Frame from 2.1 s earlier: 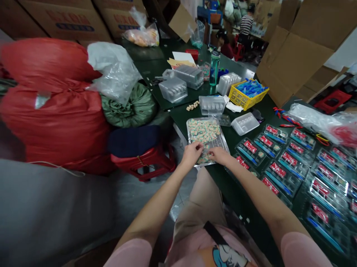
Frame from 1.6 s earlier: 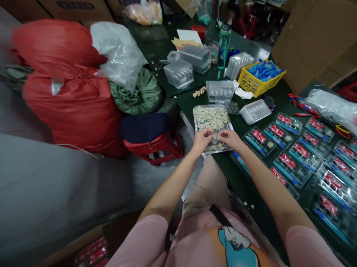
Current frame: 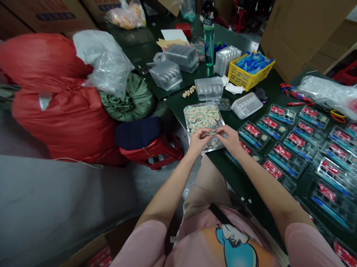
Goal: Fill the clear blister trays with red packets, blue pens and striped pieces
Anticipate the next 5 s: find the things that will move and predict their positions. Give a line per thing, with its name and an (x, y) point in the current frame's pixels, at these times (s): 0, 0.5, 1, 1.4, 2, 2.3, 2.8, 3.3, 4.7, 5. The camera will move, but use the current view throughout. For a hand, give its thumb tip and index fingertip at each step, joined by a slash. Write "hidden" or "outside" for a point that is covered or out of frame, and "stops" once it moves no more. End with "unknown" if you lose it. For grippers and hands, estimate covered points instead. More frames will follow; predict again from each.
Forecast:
small beige and green striped piece: (213, 133) (213, 133) (212, 133) (215, 132) (213, 132) (213, 131) (339, 164) (350, 172) (349, 162) hidden
left hand: (214, 136)/(210, 133) (211, 136)/(210, 132) (209, 134)/(209, 132) (212, 136)/(211, 127) (213, 135)/(213, 131) (214, 134)/(213, 131) (262, 147)/(262, 141) (268, 147)/(267, 141) (225, 129)/(222, 123) (198, 140)/(198, 135)
right hand: (215, 134)/(216, 134) (215, 134)/(214, 134) (214, 136)/(213, 134) (217, 135)/(215, 132) (216, 135)/(214, 130) (218, 135)/(217, 133) (337, 164)/(335, 162) (351, 173)/(350, 173) (348, 166)/(340, 164) (269, 144)/(267, 143)

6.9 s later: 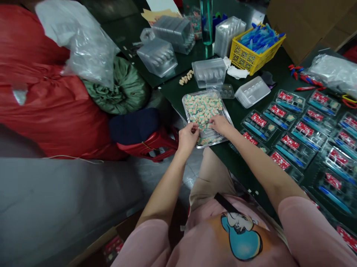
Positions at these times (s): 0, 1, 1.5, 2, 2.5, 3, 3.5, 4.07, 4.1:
small beige and green striped piece: hidden (208, 131) (204, 132) (206, 133) (209, 125) (282, 123) outside outside outside
left hand: (198, 130)/(200, 127) (211, 133)/(207, 131) (205, 135)/(204, 131) (208, 136)/(205, 132) (209, 130)/(205, 127) (279, 129)/(278, 122) (332, 168)/(325, 160) (328, 165)/(324, 160) (329, 165)/(324, 160)
right hand: (210, 126)/(209, 124) (212, 132)/(211, 130) (216, 139)/(217, 135) (212, 129)/(212, 128) (212, 127)/(210, 127) (283, 128)/(282, 123) outside outside outside

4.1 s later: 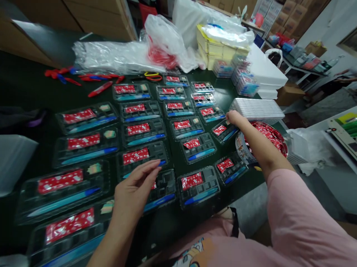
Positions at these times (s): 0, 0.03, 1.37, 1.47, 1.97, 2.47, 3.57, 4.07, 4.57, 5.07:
small beige and green striped piece: hidden hidden hidden hidden hidden hidden outside outside outside (232, 154)
left hand: (159, 170)/(159, 164) (158, 170)/(159, 164) outside outside outside outside outside outside outside/(68, 256) (173, 202)/(170, 193)
right hand: (230, 122)/(227, 120) (230, 122)/(227, 121) (148, 142)/(167, 145) (110, 175)/(129, 170) outside outside outside outside outside (234, 155)/(230, 155)

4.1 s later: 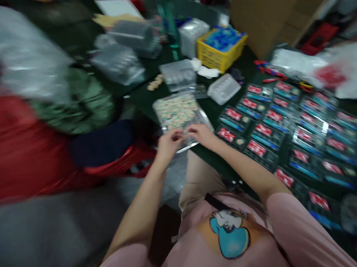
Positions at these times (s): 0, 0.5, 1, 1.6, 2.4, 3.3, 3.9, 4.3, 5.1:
small beige and green striped piece: (185, 134) (242, 130) (352, 193) (339, 198) (339, 199) hidden hidden hidden hidden
left hand: (183, 140)/(181, 137) (262, 147)/(257, 140) (283, 168)/(279, 161) (278, 165)/(275, 161) (280, 167)/(272, 162) (187, 129)/(186, 124) (172, 130)/(173, 125) (185, 134)/(185, 128) (185, 129)/(187, 126)
right hand: (186, 135)/(184, 135) (235, 130)/(232, 133) (354, 196)/(346, 191) (340, 201)/(336, 202) (341, 200)/(337, 197) (297, 158)/(293, 159) (187, 125)/(183, 123) (192, 129)/(188, 128) (188, 128)/(185, 125)

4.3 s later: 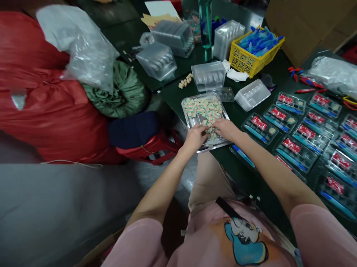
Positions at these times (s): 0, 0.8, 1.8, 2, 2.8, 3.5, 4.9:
small beige and green striped piece: hidden (211, 127) (207, 130) (209, 129) (208, 128) (203, 128) (211, 127)
left hand: (208, 135)/(209, 129) (210, 130)/(213, 128) (211, 131)/(208, 131) (210, 132)/(207, 131) (210, 132)/(209, 125) (205, 131)/(203, 123) (213, 130)/(209, 124)

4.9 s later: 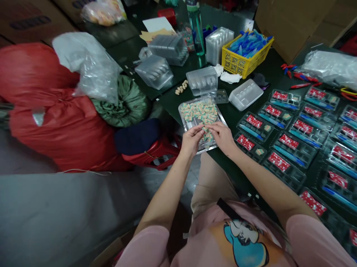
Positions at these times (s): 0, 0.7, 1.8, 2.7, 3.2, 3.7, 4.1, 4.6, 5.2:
small beige and green striped piece: (205, 128) (208, 130) outside (356, 182) outside hidden hidden hidden hidden
left hand: (206, 131)/(203, 126) (206, 133)/(203, 128) (297, 155)/(297, 149) (279, 146)/(278, 140) (268, 142)/(268, 137) (200, 130)/(201, 126) (198, 136)/(201, 131) (200, 136)/(203, 133) (201, 138)/(201, 137)
right hand: (210, 129)/(203, 128) (208, 132)/(205, 131) outside outside outside (350, 169)/(342, 167) (233, 136)/(230, 136) (215, 134)/(215, 133) (213, 134)/(212, 132)

